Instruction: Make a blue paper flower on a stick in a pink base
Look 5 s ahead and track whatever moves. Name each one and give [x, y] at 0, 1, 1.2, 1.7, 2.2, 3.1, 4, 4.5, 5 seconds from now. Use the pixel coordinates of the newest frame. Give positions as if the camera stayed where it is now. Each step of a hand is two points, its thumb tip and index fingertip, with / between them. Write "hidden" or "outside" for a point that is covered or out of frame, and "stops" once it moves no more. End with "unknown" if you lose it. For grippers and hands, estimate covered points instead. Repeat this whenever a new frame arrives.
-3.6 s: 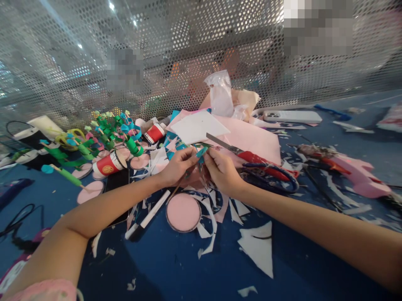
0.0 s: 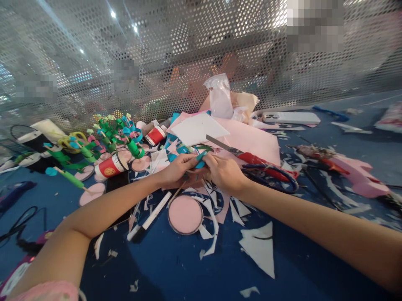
left hand: [204, 158]/[195, 169] [194, 156]/[189, 167] [193, 156]/[191, 167] [193, 155]/[190, 168] [194, 156]/[191, 169] [194, 159]/[191, 171] [195, 162]/[194, 172] [193, 157]/[189, 168] [192, 156]/[188, 168]
right hand: [204, 167]/[201, 162] [199, 156]/[198, 169] [199, 154]/[202, 167] [200, 154]/[202, 167] [201, 156]/[201, 168] [202, 159]/[206, 172] [202, 162]/[208, 177] [199, 163]/[201, 171] [201, 159]/[206, 172]

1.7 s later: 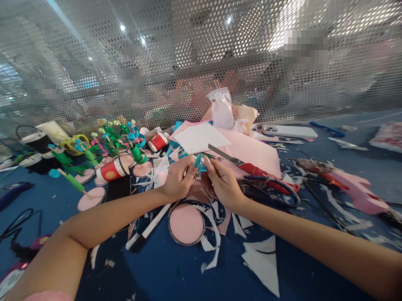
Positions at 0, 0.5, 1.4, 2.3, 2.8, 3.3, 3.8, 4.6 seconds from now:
right hand: [204, 163]/[205, 176] [205, 165]/[204, 177] [207, 167]/[209, 181] [206, 171]/[211, 186] [203, 171]/[204, 180] stops

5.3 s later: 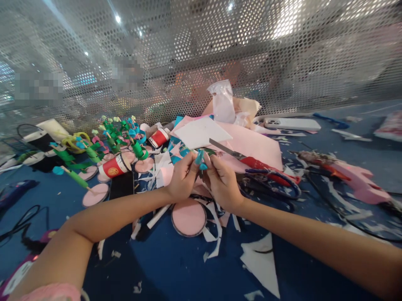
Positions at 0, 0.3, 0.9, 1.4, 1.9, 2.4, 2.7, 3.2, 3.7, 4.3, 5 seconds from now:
blue paper flower on a wooden stick: [200, 160] [202, 157] [201, 158] [204, 162] [207, 170] [202, 165] [203, 168] [206, 169] [200, 158] stops
left hand: [200, 159]/[196, 171] [200, 159]/[194, 170] [200, 159]/[197, 170] [205, 166]/[203, 163] [208, 172]/[201, 174] [202, 165]/[200, 174] [202, 168]/[201, 177] [206, 172]/[208, 156] [203, 159]/[202, 147] stops
right hand: [205, 161]/[208, 173] [206, 161]/[210, 173] [206, 162]/[211, 175] [208, 151]/[210, 168] [210, 160]/[218, 174] [208, 164]/[210, 176] [208, 166]/[210, 177] [209, 163]/[211, 171] [221, 148]/[217, 156] [283, 174]/[339, 169] unknown

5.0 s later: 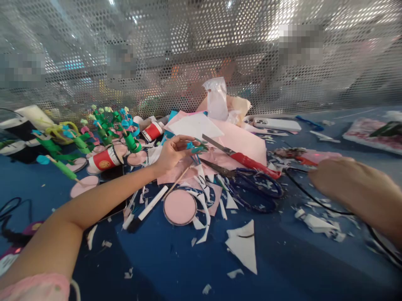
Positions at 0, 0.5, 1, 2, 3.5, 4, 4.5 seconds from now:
blue paper flower on a wooden stick: [193, 150] [197, 152] [197, 155] [200, 158] [203, 163] stops
pink hot glue gun: hidden hidden [328, 128] [296, 156] [255, 158] [255, 159] [259, 158]
left hand: [197, 152]/[193, 141] [200, 155]/[199, 145] [203, 161]/[202, 149] [204, 162]/[205, 152] [208, 170]/[207, 155] [209, 170]/[207, 156] [207, 166]/[207, 155]

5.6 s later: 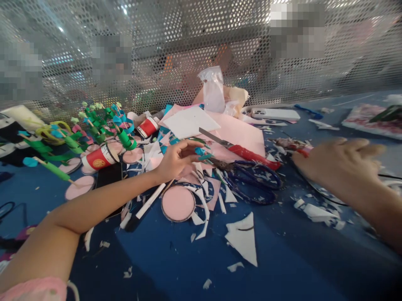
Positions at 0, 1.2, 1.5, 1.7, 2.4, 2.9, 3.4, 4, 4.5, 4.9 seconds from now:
blue paper flower on a wooden stick: [200, 154] [200, 155] [207, 158] [208, 154] [206, 150] [208, 157] stops
left hand: [203, 158]/[203, 147] [205, 162]/[204, 151] [207, 167]/[206, 137] [206, 159]/[205, 135] [199, 154]/[209, 138] [210, 160]/[198, 156] [209, 170]/[197, 160] [205, 164]/[203, 158] [203, 160]/[202, 157] [204, 160]/[204, 157]

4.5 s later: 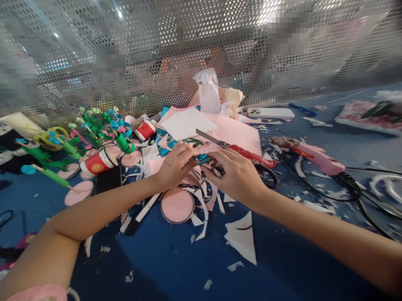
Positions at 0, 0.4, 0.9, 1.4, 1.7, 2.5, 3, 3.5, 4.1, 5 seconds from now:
left hand: [200, 161]/[199, 159] [201, 162]/[201, 158] [196, 163]/[202, 160] [199, 163]/[199, 162] [200, 163]/[197, 166] [200, 157]/[192, 167] [202, 158]/[196, 169] [204, 164]/[198, 173] [205, 164]/[198, 171] [195, 161]/[193, 167]
right hand: [204, 164]/[205, 161] [206, 163]/[202, 155] [208, 162]/[201, 153] [204, 167]/[203, 172] [202, 168]/[201, 171] [200, 166]/[200, 166] [201, 169]/[203, 168] [201, 168]/[207, 171] [202, 167]/[207, 172] [198, 170]/[207, 170]

